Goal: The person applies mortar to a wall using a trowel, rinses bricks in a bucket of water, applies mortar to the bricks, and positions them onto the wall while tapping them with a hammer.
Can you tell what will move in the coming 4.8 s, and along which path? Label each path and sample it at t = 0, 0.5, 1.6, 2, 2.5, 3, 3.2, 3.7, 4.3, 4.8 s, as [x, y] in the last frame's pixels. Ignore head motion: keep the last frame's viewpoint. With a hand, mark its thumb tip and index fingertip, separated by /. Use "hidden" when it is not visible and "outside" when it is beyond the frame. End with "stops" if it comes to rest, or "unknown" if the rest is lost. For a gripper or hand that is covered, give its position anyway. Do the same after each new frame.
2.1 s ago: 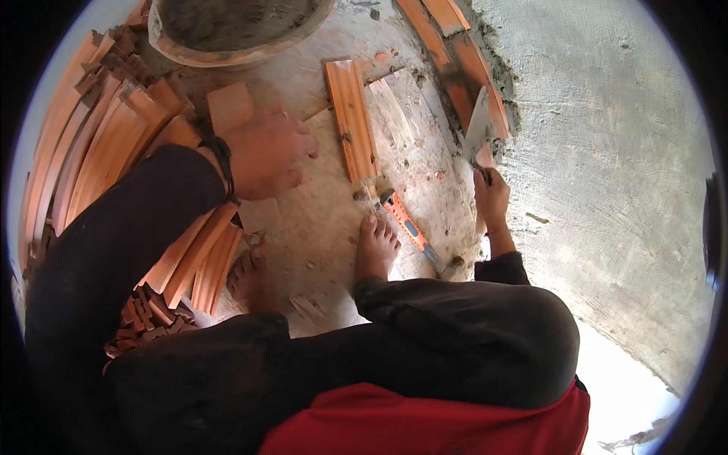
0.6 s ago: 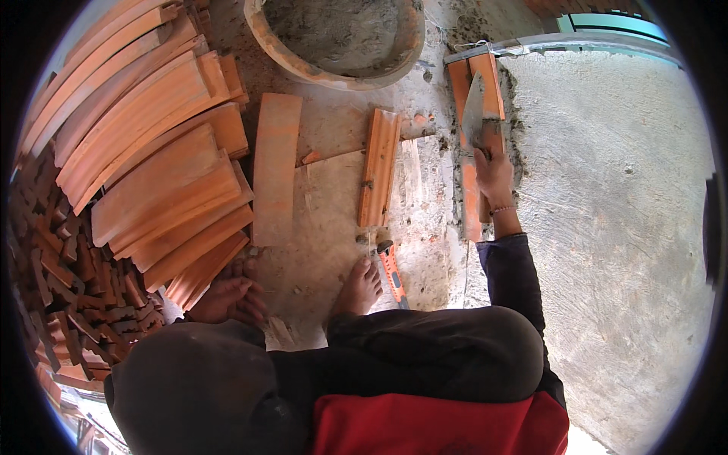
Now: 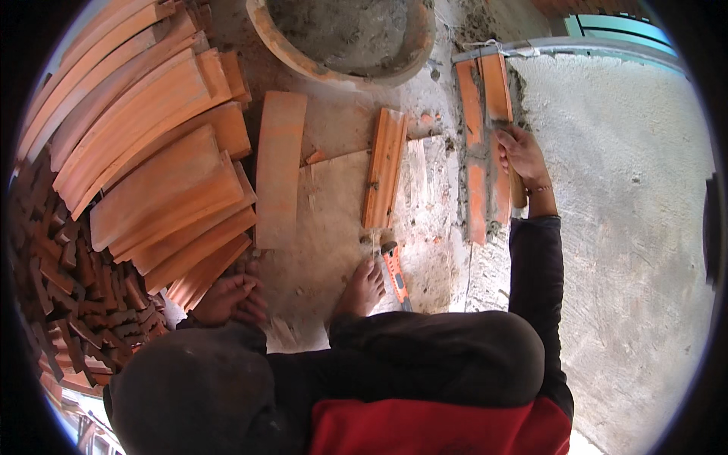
steel trowel with wooden handle: [491, 119] [476, 116] [466, 102] [471, 108] [457, 96] [474, 140] [500, 115] [402, 95] [452, 244] [417, 327]
left hand: [247, 285]/[258, 288] [245, 283]/[255, 284] [237, 277]/[246, 279] [233, 277]/[244, 277] [236, 277]/[245, 278] [241, 278]/[251, 279] [247, 281]/[257, 282] [190, 285]/[270, 296] outside/[381, 444] [392, 418]/[398, 413]
right hand: [495, 131]/[494, 140] [481, 132]/[484, 146] [463, 124]/[467, 128] [467, 143]/[471, 143] [455, 118]/[458, 122] [468, 171]/[472, 173] [491, 167]/[498, 165] [426, 159]/[430, 143] [421, 297]/[423, 289] [395, 378]/[396, 374]

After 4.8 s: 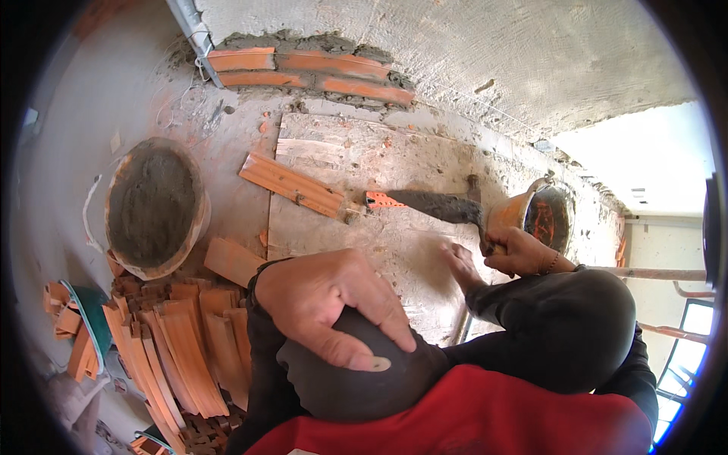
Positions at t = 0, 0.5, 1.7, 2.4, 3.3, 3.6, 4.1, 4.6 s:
steel trowel with wooden handle: [455, 209] [498, 138] [590, 247] [573, 115] [333, 137] [336, 267] outside outside
left hand: [361, 368]/[407, 345] [349, 350]/[395, 326] [284, 329]/[337, 306] [394, 271]/[366, 253] [484, 295]/[451, 288] [554, 358]/[534, 323] outside outside
right hand: [489, 263]/[490, 257] [507, 198]/[510, 191] [574, 259]/[575, 260] [595, 198]/[571, 178] [408, 258]/[389, 247] [569, 310]/[543, 292] unknown

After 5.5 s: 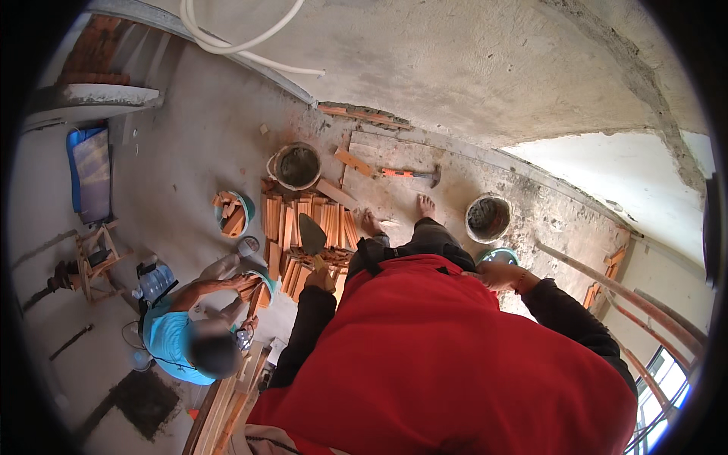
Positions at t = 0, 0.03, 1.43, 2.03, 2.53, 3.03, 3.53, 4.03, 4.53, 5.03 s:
steel trowel with wooden handle: [313, 240] [312, 241] [320, 238] [346, 195] [349, 214] [365, 212] [364, 201] [364, 191] [437, 169] [484, 217]
left hand: [324, 265]/[326, 272] [324, 265]/[325, 273] [333, 263]/[338, 271] [358, 226]/[348, 237] [376, 229]/[371, 247] [393, 229]/[391, 241] [390, 218]/[394, 232] [379, 216]/[378, 227] [441, 215]/[436, 218] [403, 275]/[390, 284]
right hand: [463, 279]/[486, 289] [464, 279]/[483, 289] [500, 279]/[499, 286] [519, 276]/[520, 275] [568, 206]/[568, 204] [579, 187]/[580, 187] [570, 201]/[570, 200] [523, 262]/[527, 260] [434, 200]/[429, 213] [478, 239]/[478, 245]

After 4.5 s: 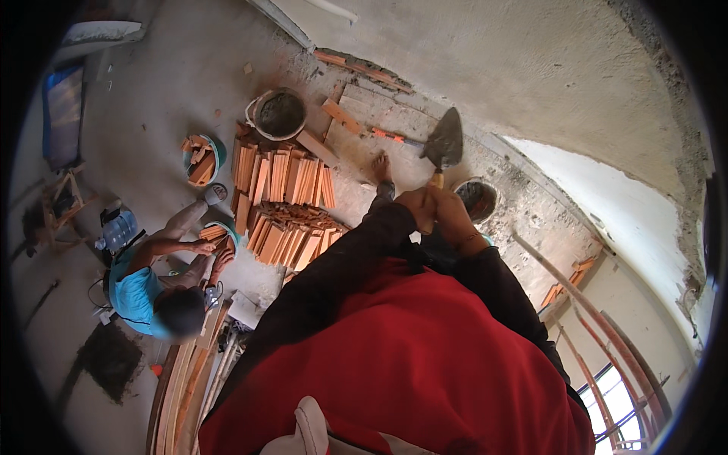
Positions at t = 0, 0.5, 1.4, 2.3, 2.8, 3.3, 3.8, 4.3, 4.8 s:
steel trowel with wooden handle: [442, 151] [475, 206] [415, 207] [401, 201] [408, 197] [420, 194] [409, 169] [394, 153] [387, 149]
orange mortar bucket with white-wrapped handle: [279, 115] [279, 115] [279, 115] [291, 111] [342, 138] [376, 165] [373, 172] [378, 171] [374, 161]
left hand: [438, 202]/[430, 202] [381, 252]/[366, 259] [288, 172]/[285, 169] [265, 109]/[263, 120] [311, 136]/[310, 150] [364, 172]/[367, 186] [330, 162]/[336, 165] [337, 161]/[346, 159] [335, 154]/[345, 146]
right hand: [434, 186]/[425, 197] [465, 228]/[464, 234] [405, 236]/[406, 239] [389, 229]/[390, 231] [397, 225]/[396, 228] [413, 223]/[411, 226] [424, 192]/[424, 185] [410, 174]/[411, 170] [402, 170]/[405, 166]

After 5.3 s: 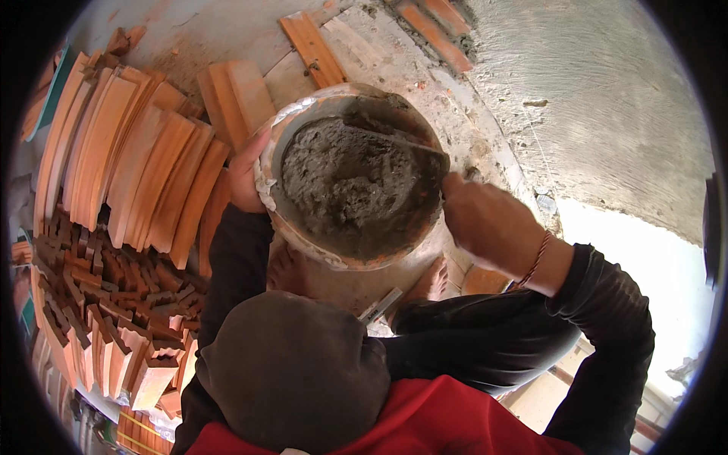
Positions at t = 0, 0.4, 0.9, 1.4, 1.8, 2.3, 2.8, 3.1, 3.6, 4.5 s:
steel trowel with wooden handle: [409, 148] [402, 123] [388, 126] [413, 151] [381, 183] [401, 178] [386, 212] [400, 197] [407, 185] [411, 172]
right hand: [458, 209]/[463, 200] [456, 194]/[459, 183] [438, 194]/[437, 184] [459, 208]/[463, 199] [452, 228]/[467, 229] [439, 208]/[459, 205] [427, 234]/[439, 230] [454, 224]/[458, 209] [465, 210]/[478, 207] [461, 216]/[474, 206]

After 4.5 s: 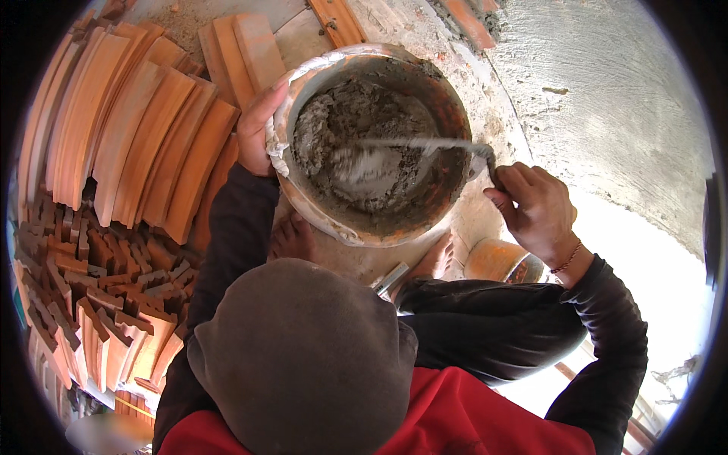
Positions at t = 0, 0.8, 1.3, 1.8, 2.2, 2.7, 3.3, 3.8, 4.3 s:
steel trowel with wooden handle: [438, 144] [404, 181] [424, 154] [432, 128] [404, 169] [458, 162] [523, 110] [507, 103] [510, 126]
orange mortar bucket with white-wrapped handle: [370, 144] [372, 144] [369, 145] [371, 144] [368, 144] [363, 144] [341, 151] [332, 152] [329, 152]
left hand: [273, 83]/[301, 72] [272, 82]/[302, 71] [269, 83]/[302, 71] [263, 88]/[301, 70] [256, 90]/[287, 72] [254, 85]/[293, 72] [220, 99]/[253, 82] [217, 95]/[249, 79] [210, 95]/[242, 80]
right hand: [488, 196]/[501, 187] [438, 204]/[451, 207] [480, 200]/[491, 194] [482, 176]/[498, 178] [443, 191]/[459, 197] [513, 213]/[519, 211] [536, 133]/[542, 142] [520, 125]/[522, 134] [529, 162]/[531, 163]

